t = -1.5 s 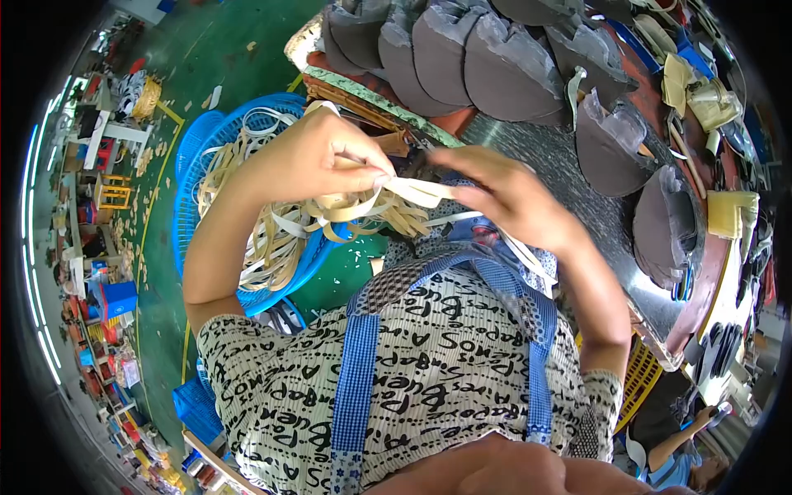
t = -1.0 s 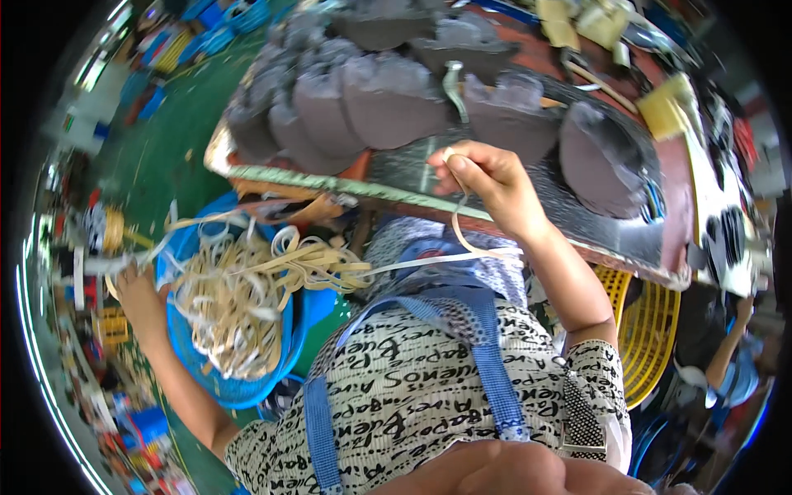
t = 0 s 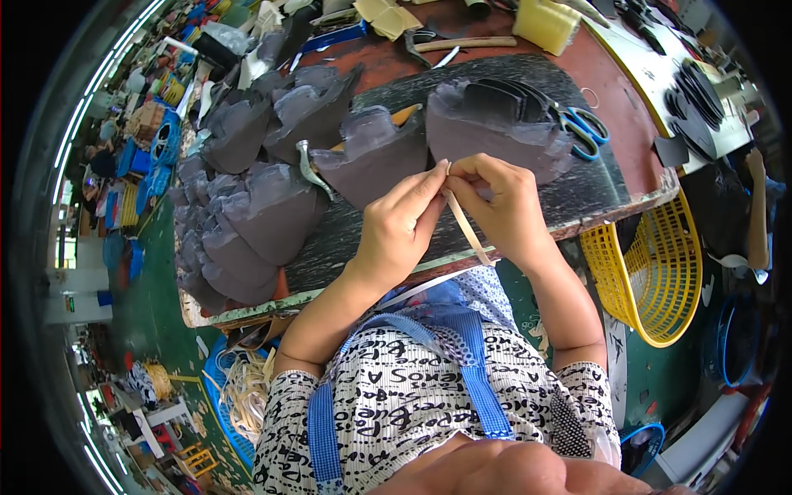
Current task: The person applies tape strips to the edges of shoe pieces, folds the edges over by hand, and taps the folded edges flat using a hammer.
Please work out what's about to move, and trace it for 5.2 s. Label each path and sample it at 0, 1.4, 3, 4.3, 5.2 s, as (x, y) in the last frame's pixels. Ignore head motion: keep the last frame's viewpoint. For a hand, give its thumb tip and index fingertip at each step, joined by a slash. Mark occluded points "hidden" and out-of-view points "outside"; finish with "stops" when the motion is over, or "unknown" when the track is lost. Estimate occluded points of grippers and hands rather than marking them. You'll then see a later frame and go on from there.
white tape strip with tan backing: (464, 225) (423, 200) (537, 194) (519, 143) (541, 142)
dark grey shoe piece: (371, 158) (389, 169) (372, 150) stops
dark grey shoe piece: (495, 134) (495, 134) (495, 134) (477, 192) hidden
dark grey shoe piece: hidden hidden hidden (489, 108) (492, 193)
left hand: (437, 197)/(449, 159) (364, 138)/(353, 116) (379, 140)/(375, 106) (466, 156)/(458, 151) (498, 129)/(503, 112)
right hand: (454, 183)/(457, 172) (414, 198)/(419, 198) (525, 160)/(538, 178) (511, 154)/(536, 144) (531, 147)/(535, 138)

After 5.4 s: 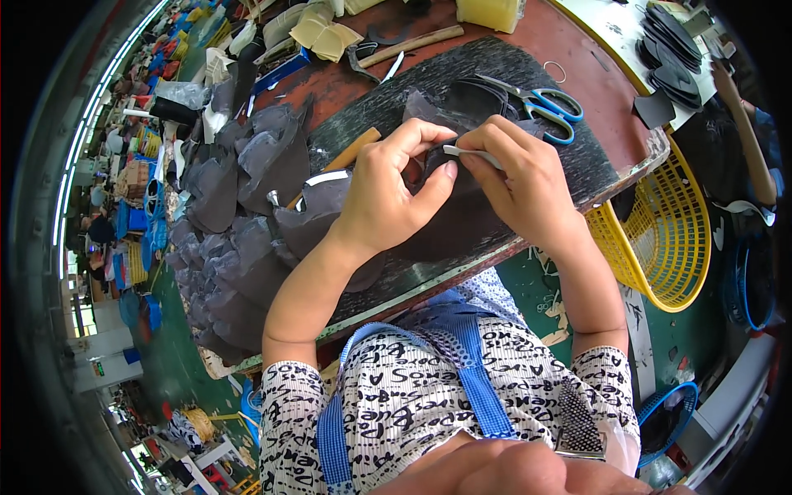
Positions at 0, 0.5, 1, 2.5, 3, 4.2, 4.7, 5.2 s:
white tape strip with tan backing: (473, 153) (482, 150) (536, 203) (528, 208) (547, 157) (467, 177) (553, 173) (492, 153)
dark grey shoe piece: (448, 213) (439, 214) (360, 229) hidden hidden hidden hidden hidden
dark grey shoe piece: hidden (439, 125) (439, 125) (374, 228) (316, 217) (316, 217) hidden hidden
dark grey shoe piece: hidden hidden hidden (466, 153) (477, 160) (453, 227) (316, 214) (316, 214)
dark grey shoe piece: hidden hidden hidden hidden hidden (451, 135) (474, 155) (466, 213)
left hand: (446, 160)/(448, 142) (416, 179)/(409, 169) (423, 122)/(433, 78) (358, 179)/(344, 156) (453, 112)/(454, 95) (416, 190)/(400, 189) (457, 97)/(456, 75) (470, 161)/(467, 141)
right hand: (466, 158)/(468, 149) (477, 160)/(510, 139) (528, 163)/(536, 176) (521, 156)/(532, 161) (540, 161)/(540, 160) (484, 167)/(499, 166) (536, 175)/(544, 170) (485, 157)/(491, 149)

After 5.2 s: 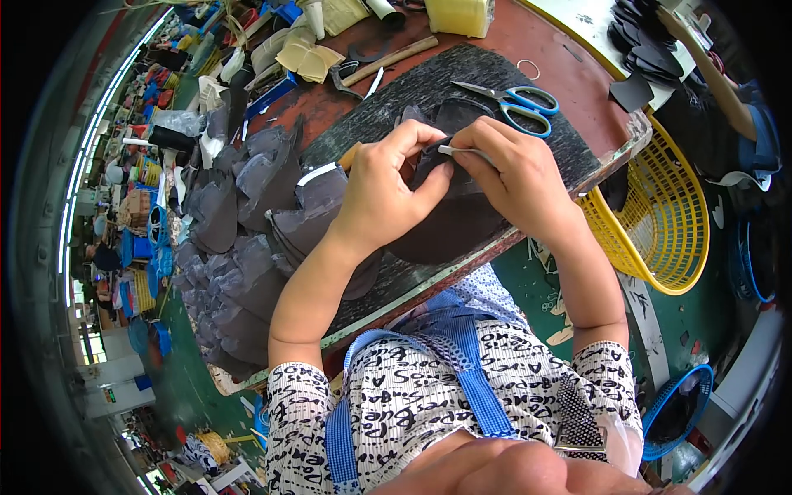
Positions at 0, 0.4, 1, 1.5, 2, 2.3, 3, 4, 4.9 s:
white tape strip with tan backing: (464, 152) (480, 156) (545, 201) (506, 155) (488, 156) (478, 163) (536, 170) (442, 190) hidden
dark grey shoe piece: (443, 210) (442, 219) (311, 217) stops
dark grey shoe piece: hidden (440, 130) (440, 130) (468, 185) (451, 218) (455, 232) (304, 227) stops
dark grey shoe piece: hidden hidden hidden hidden (446, 131) (446, 131) (462, 156) (413, 255) (408, 273)
left hand: (445, 163)/(441, 144) (406, 168)/(404, 163) (389, 145)/(385, 110) (458, 123)/(452, 106) (430, 160)/(427, 154) (431, 197)/(419, 191) (440, 117)/(436, 103) (372, 226)/(364, 221) (351, 230)/(361, 208)
right hand: (458, 157)/(462, 149) (488, 165)/(514, 140) (529, 151)/(535, 166) (498, 161)/(502, 152) (485, 165)/(513, 153) (470, 175)/(493, 162) (524, 174)/(527, 174) (444, 197)/(472, 171) (457, 274)/(440, 251)

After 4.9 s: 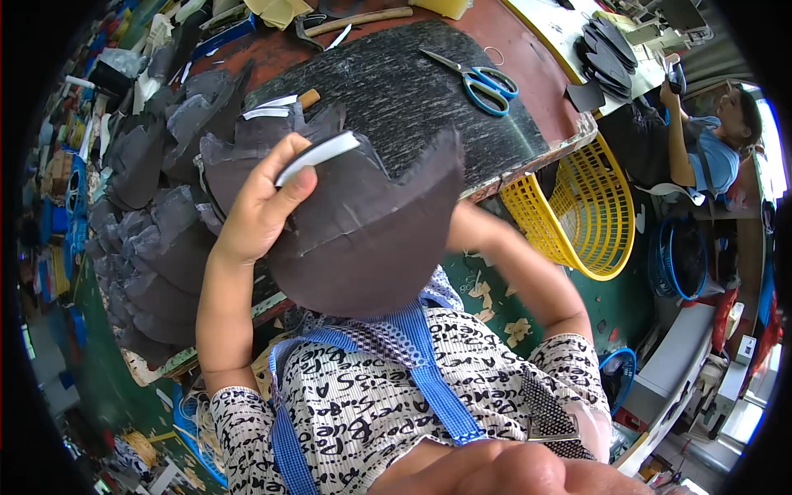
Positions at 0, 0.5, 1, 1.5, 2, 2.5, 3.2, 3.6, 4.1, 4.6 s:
dark grey shoe piece: (235, 158) (235, 158) (235, 158) (235, 158) (235, 158) (235, 158) (273, 180) (368, 219) (391, 220) (396, 225)
dark grey shoe piece: (359, 229) (422, 247) (396, 198) (404, 208) (405, 212) (403, 213) (459, 122) stops
blue-handled scissors: (473, 78) (469, 71) (449, 43) stops
left hand: (301, 171)/(310, 153) (387, 171)/(384, 167) (366, 145)/(385, 110) (364, 179)/(370, 151) (371, 183)/(376, 165) (366, 220)/(366, 184) (251, 152)/(252, 136) (362, 167)/(360, 156) (356, 192)/(364, 163) (360, 197)/(365, 176)
right hand: (401, 239)/(383, 214) (479, 90)/(482, 72) (386, 236)/(376, 186) (416, 162)/(399, 133) (416, 179)/(401, 164) (393, 230)/(393, 151) (502, 78)/(513, 61) (389, 232)/(375, 180) (405, 167)/(389, 139) (407, 186)/(390, 166)

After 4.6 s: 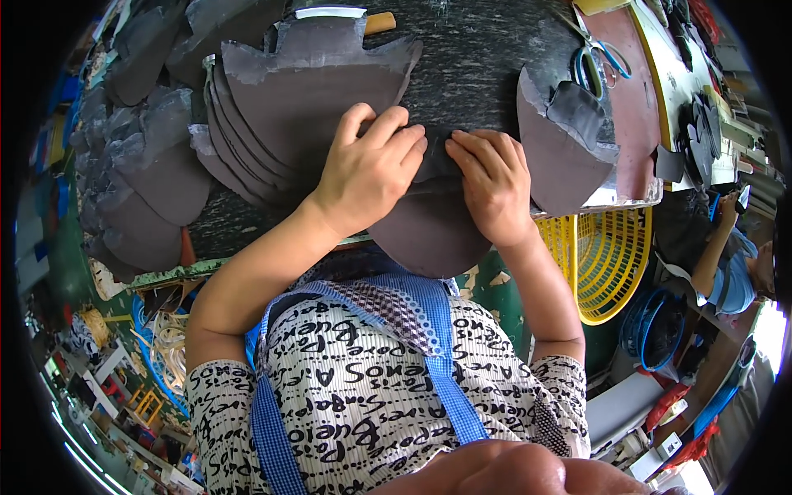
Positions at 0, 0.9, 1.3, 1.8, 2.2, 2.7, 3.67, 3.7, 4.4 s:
dark grey shoe piece: hidden hidden hidden (281, 101) (281, 101) (281, 101) (304, 118) (307, 117) (419, 203)
dark grey shoe piece: (303, 93) (303, 93) (321, 115) (420, 186) (433, 198) (438, 211) (507, 151) (531, 146) (571, 144)
dark grey shoe piece: (436, 213) (441, 206) (554, 139) (570, 144) (570, 144) (570, 144) hidden hidden hidden
left hand: (407, 161)/(421, 139) (399, 195)/(410, 153) (313, 61)/(307, 34) (410, 113)/(418, 101) (387, 139)/(418, 112) (404, 159)/(416, 128) (287, 47)/(290, 11) (290, 47)/(292, 20) (418, 123)/(403, 120)
right hand: (463, 171)/(456, 141) (464, 149)/(475, 125) (591, 89)/(610, 74) (404, 216)/(416, 161) (454, 150)/(462, 111) (458, 165)/(449, 136) (551, 85)/(558, 79) (565, 83)/(570, 78) (428, 213)/(439, 162)

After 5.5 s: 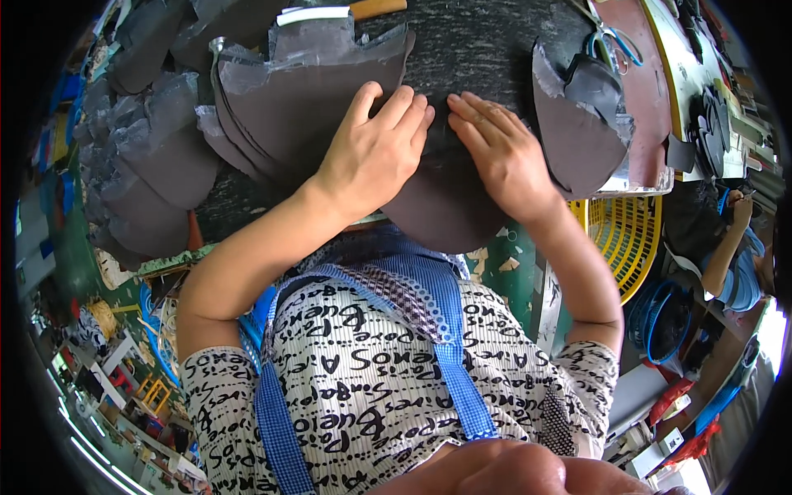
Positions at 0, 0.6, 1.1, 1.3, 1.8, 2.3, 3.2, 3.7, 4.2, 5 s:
dark grey shoe piece: hidden hidden hidden (287, 97) (287, 97) (287, 97) (313, 107) (425, 186) (433, 191) (429, 192)
dark grey shoe piece: (297, 99) (297, 99) (327, 105) (439, 158) (426, 183) (436, 193) (492, 139) (581, 126) stops
dark grey shoe piece: (443, 192) (450, 186) (601, 137) (601, 137) (601, 137) (601, 137) hidden hidden hidden hidden
left hand: (406, 146)/(424, 110) (394, 142)/(400, 102) (294, 52)/(294, 26) (380, 116)/(361, 100) (412, 105)/(436, 85) (399, 133)/(424, 104) (303, 47)/outside (405, 123)/(399, 107) (394, 132)/(415, 98) (394, 200)/(397, 136)
right hand: (464, 148)/(458, 118) (470, 105)/(489, 86) (645, 100)/(668, 88) (707, 170)/(728, 161) (405, 186)/(416, 141) (461, 146)/(452, 117) (522, 83)/(546, 63) (467, 174)/(482, 127) (464, 128)/(464, 88) (426, 195)/(441, 114)

